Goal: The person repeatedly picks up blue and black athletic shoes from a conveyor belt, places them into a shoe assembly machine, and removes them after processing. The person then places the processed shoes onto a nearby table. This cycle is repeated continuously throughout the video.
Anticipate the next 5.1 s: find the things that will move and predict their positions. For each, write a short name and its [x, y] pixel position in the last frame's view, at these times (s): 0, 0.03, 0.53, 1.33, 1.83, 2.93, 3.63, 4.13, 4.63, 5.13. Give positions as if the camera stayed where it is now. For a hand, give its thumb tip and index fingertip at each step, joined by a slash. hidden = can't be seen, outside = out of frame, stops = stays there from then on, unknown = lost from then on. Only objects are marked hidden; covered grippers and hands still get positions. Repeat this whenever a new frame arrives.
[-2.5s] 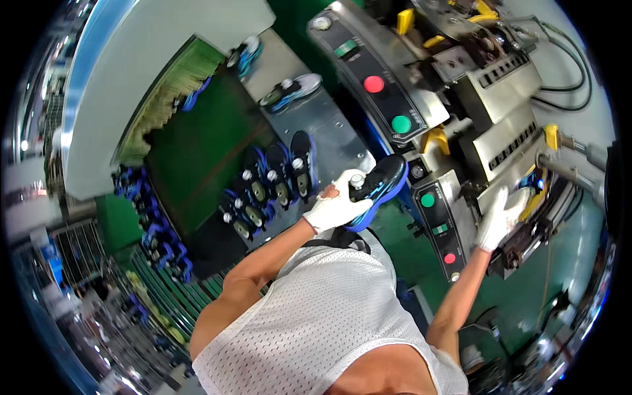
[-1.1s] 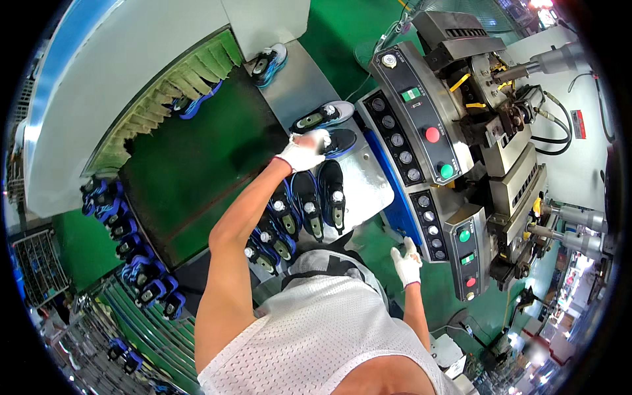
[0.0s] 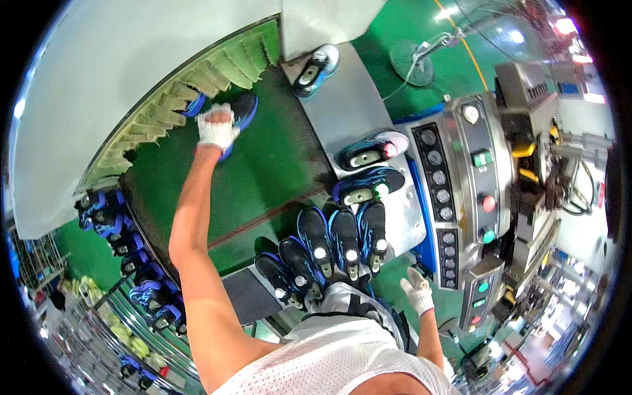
black and blue athletic shoe: [235, 120] [236, 128] [328, 233] [505, 284] [504, 270] [468, 264] [536, 200] [497, 111] [535, 143] [535, 143]
black and blue athletic shoe: hidden hidden hidden hidden hidden [514, 114] [523, 181] [380, 241] [384, 255] [366, 202]
left hand: [234, 130]/[225, 113] [237, 138]/[227, 118] [295, 228]/[278, 196] [433, 222]/[437, 207] [439, 215]/[441, 196] [494, 115]/[501, 89] [478, 168]/[504, 140] [360, 261]/[354, 233] [368, 261]/[365, 239] [359, 197]/[360, 169]
right hand: [402, 281]/[409, 270] [401, 280]/[408, 269] [377, 261]/[376, 241] [479, 291]/[483, 260] [480, 280]/[483, 252] [454, 287]/[457, 267] [525, 202]/[524, 192] [495, 104]/[496, 106] [510, 120]/[521, 113] [425, 213]/[448, 191]

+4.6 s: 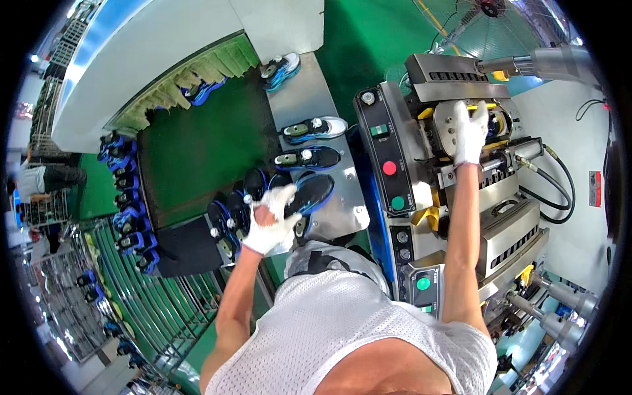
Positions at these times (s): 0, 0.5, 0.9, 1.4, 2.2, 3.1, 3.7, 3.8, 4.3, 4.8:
black and blue athletic shoe: hidden hidden hidden hidden hidden [509, 288] [487, 238] [489, 237] [475, 268] [338, 217]
black and blue athletic shoe: [300, 197] [309, 168] [295, 156] stops
black and blue athletic shoe: hidden [159, 103] [159, 103] [162, 105] [169, 137] [435, 314] [451, 356] [453, 350] [496, 275] [491, 259]
left hand: [298, 216]/[294, 190] [311, 172]/[315, 147] [250, 142]/[246, 132] [161, 103]/[157, 103] [185, 151]/[181, 146] [449, 247]/[476, 239] [482, 236]/[491, 217] [487, 235]/[494, 215] [449, 250]/[463, 227] [329, 218]/[322, 197]
right hand: [458, 102]/[481, 104] [382, 207]/[406, 185] [406, 225]/[428, 206] [402, 294]/[408, 289] [342, 238]/[354, 225] [398, 298]/[399, 284] [397, 341]/[386, 343] [396, 338]/[388, 341] [487, 275]/[482, 271] [488, 249]/[488, 255]

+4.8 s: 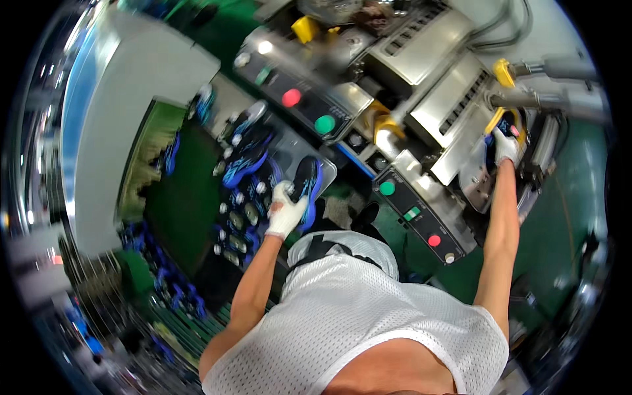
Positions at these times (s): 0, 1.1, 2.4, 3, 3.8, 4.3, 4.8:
black and blue athletic shoe: [304, 193] [286, 180] stops
black and blue athletic shoe: [169, 156] [176, 156] [251, 172] [343, 153] [353, 161] [346, 155] [365, 150]
left hand: [304, 198]/[288, 185] [181, 162]/[171, 154] [215, 152]/[250, 130] [272, 146]/[271, 134] [268, 195]/[256, 186] [265, 193]/[255, 186] [301, 71]/[297, 48]
right hand: [494, 128]/[500, 135] [401, 253]/[414, 237] [281, 199]/[285, 190] [357, 190]/[352, 178] [366, 203]/[360, 182] [357, 193]/[355, 172] [367, 190]/[367, 166]

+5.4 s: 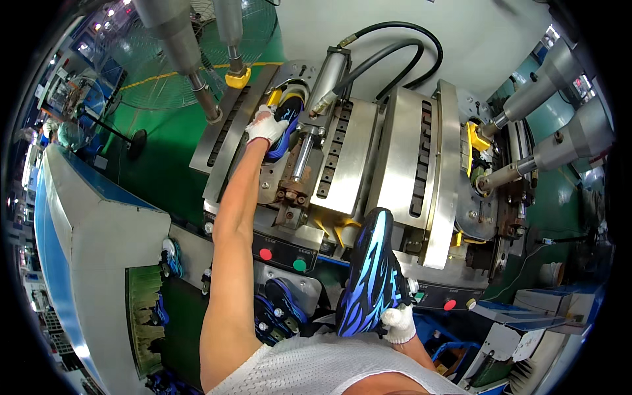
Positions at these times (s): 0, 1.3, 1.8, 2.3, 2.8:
black and blue athletic shoe: [283, 125] [236, 316] [248, 318] stops
black and blue athletic shoe: [372, 274] [317, 121] [320, 119] [338, 120] [324, 120]
left hand: [286, 123]/[266, 111] [259, 326]/[242, 312] [265, 336]/[251, 322] [270, 337]/[253, 322] [269, 332]/[253, 318]
right hand: [379, 311]/[380, 276] [299, 120]/[311, 110] [316, 88]/[317, 87] [331, 84]/[334, 81] [312, 91]/[320, 87]

